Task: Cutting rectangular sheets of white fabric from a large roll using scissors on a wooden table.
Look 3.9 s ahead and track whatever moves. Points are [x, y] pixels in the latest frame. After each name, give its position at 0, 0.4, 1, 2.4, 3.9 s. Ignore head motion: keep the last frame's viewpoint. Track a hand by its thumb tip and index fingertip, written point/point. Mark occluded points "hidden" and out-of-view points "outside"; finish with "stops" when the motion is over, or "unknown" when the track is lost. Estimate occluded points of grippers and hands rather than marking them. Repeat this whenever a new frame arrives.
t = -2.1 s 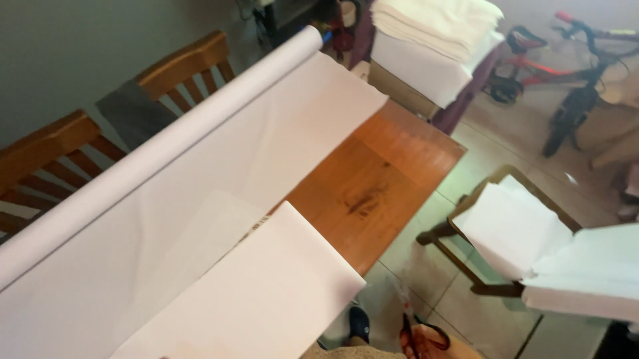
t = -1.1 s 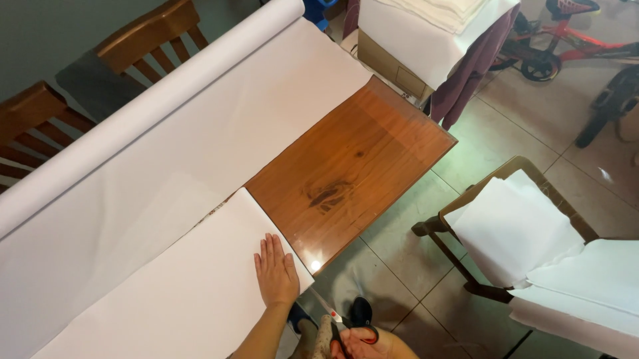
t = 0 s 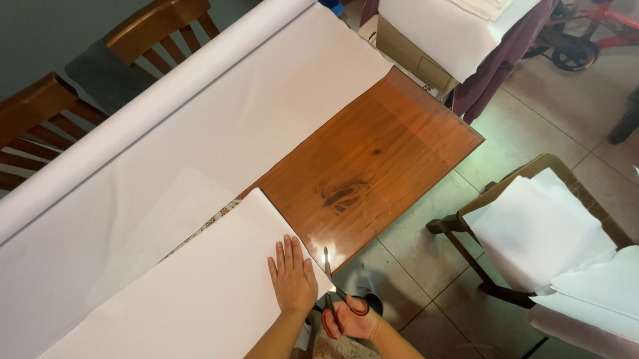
red and black scissors: [332, 292] [339, 302] [336, 291] [339, 292] [340, 281]
white fabric sheet: [200, 294] [201, 295] [199, 293] [208, 301] [213, 305]
left hand: [305, 261]/[293, 239] [303, 257]/[293, 236] [294, 236]/[282, 215] [308, 246]/[299, 224] [322, 253]/[312, 229]
right hand: [348, 297]/[338, 331] [347, 304]/[351, 331] [343, 289]/[339, 317] stops

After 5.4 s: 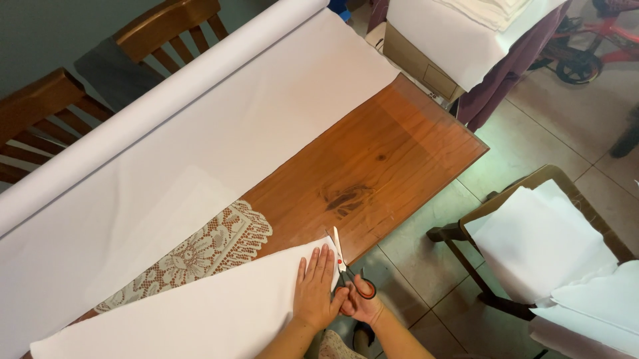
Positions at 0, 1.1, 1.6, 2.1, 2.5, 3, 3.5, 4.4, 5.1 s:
red and black scissors: [343, 268] [383, 155] stops
white fabric sheet: [210, 314] [268, 246] [232, 286] [274, 262] [252, 272] [199, 304] [205, 305] [195, 317] [238, 291]
left hand: [347, 286]/[332, 251] [342, 183]/[324, 169] [270, 301]/[251, 279] [278, 281]/[260, 260] [196, 353]/[181, 331] outside/[163, 336] [180, 319]/[182, 319] outside [166, 330]/[162, 329]
right hand: [357, 274]/[348, 300] [390, 167]/[399, 159] [383, 229]/[384, 234] [424, 217]/[408, 194] [334, 181]/[342, 186] [222, 308]/[206, 285] [240, 323]/[238, 306] [246, 268]/[266, 277] [313, 222]/[323, 222]

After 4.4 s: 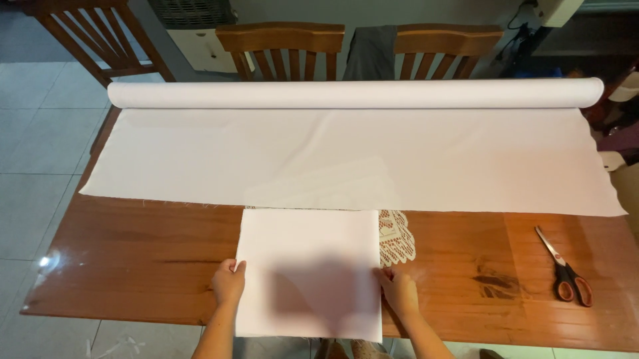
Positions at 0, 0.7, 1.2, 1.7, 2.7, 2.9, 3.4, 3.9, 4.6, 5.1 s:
red and black scissors: [563, 268] [563, 268] [559, 266] [564, 274] outside outside outside outside outside outside
white fabric sheet: [310, 271] [340, 275] [342, 275] [344, 272] [346, 272] [347, 272] [349, 276] [361, 282] [368, 280] [368, 279]
left hand: [241, 262]/[238, 263] [279, 262]/[272, 258] [277, 258]/[275, 259] [276, 255]/[275, 258] [278, 322]/[275, 327] [276, 320]/[263, 306] [318, 312]/[315, 301] [424, 293]/[419, 269] stops
right hand: [377, 269]/[389, 289] [456, 276]/[460, 282] [560, 281]/[571, 277] [566, 291]/[568, 294] outside outside outside outside outside outside

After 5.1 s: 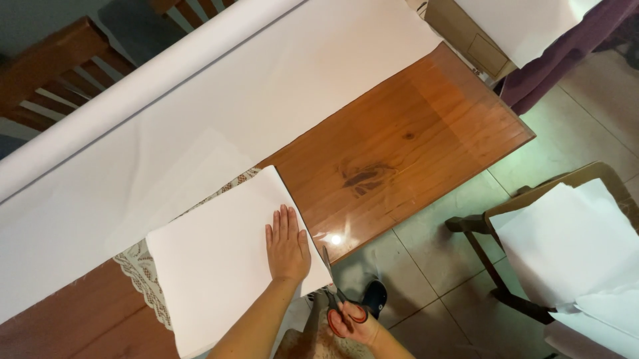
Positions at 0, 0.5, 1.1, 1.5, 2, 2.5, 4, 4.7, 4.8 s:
red and black scissors: [334, 295] [332, 288] [335, 292] [336, 290] [333, 276] [335, 277] [336, 276] [338, 266] [337, 265]
white fabric sheet: [237, 256] [236, 258] [240, 265] [240, 261] [239, 260] [247, 268] [249, 271] stops
left hand: [301, 230]/[289, 208] [301, 232]/[290, 210] [311, 243]/[300, 219] [299, 219]/[289, 198] [296, 214]/[286, 193] [306, 228]/[297, 205] [321, 247]/[314, 220] [339, 266]/[321, 229] [338, 266]/[321, 229]
right hand: [343, 299]/[346, 325] [340, 291]/[337, 320] [344, 290]/[336, 315] [343, 291]/[336, 317] [342, 278]/[327, 312] [345, 286]/[310, 297] [348, 289]/[344, 311] [352, 279]/[321, 296] [350, 278]/[331, 303]

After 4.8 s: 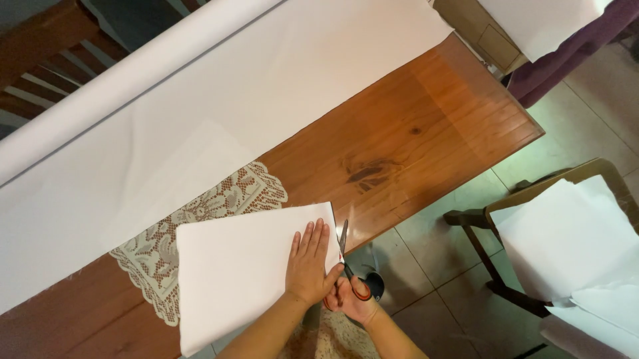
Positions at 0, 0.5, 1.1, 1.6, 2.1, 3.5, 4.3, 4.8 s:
red and black scissors: [343, 263] [346, 263] [347, 257] [350, 252] [353, 237] [382, 155] stops
white fabric sheet: [255, 271] [255, 270] [253, 270] [253, 271] [247, 269] [258, 235] [198, 277] [219, 260]
left hand: [343, 263]/[326, 226] [345, 274]/[333, 233] [347, 281]/[335, 239] [347, 285]/[337, 242] [341, 278]/[333, 239] [205, 289]/[191, 281] [196, 282]/[177, 271] [196, 252]/[200, 255]
right hand: [354, 275]/[335, 300] [359, 273]/[328, 289] [355, 265]/[351, 285] [356, 262]/[354, 288] [347, 252]/[351, 266] [224, 279]/[225, 274] [218, 256]/[230, 256] [254, 218]/[253, 220]

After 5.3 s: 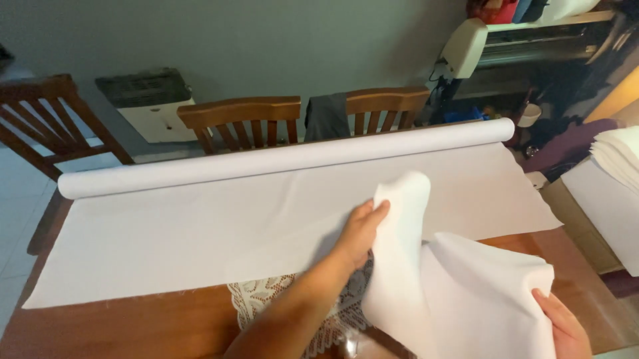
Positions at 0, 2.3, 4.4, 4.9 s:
white fabric sheet: [397, 264] [225, 237] hidden hidden
white fabric sheet: [484, 299] [362, 218] hidden hidden
left hand: [387, 204]/[394, 202] [165, 236]/[159, 249] unknown
right hand: [530, 323]/[534, 294] [412, 209]/[427, 209] outside outside

